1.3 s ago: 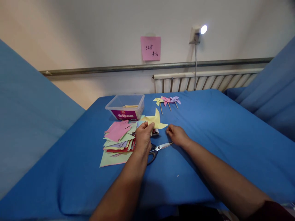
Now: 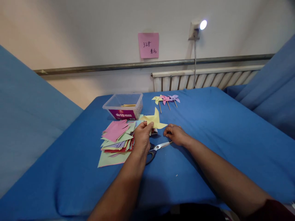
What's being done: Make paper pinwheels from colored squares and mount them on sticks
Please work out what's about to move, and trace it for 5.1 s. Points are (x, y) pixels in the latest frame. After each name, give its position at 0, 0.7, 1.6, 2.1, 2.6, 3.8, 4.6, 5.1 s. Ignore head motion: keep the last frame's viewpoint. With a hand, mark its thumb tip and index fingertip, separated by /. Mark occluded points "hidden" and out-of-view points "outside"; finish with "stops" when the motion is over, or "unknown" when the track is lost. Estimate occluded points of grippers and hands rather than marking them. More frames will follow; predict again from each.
yellow folded paper pinwheel: (154, 120) (155, 120) (155, 120) (155, 120) (155, 120) (155, 121) (159, 124) (162, 123)
left hand: (154, 122)/(152, 125) (155, 122)/(152, 124) (155, 122)/(153, 124) (155, 122)/(153, 124) (154, 122)/(152, 124) (154, 123)/(152, 124) (163, 127)/(161, 128) (162, 127)/(162, 129)
right hand: (167, 136)/(165, 136) (167, 138)/(165, 138) (170, 135)/(167, 136) (168, 135)/(167, 137) (168, 135)/(168, 136) (170, 125)/(169, 125) (166, 127)/(164, 127) (166, 127)/(165, 128)

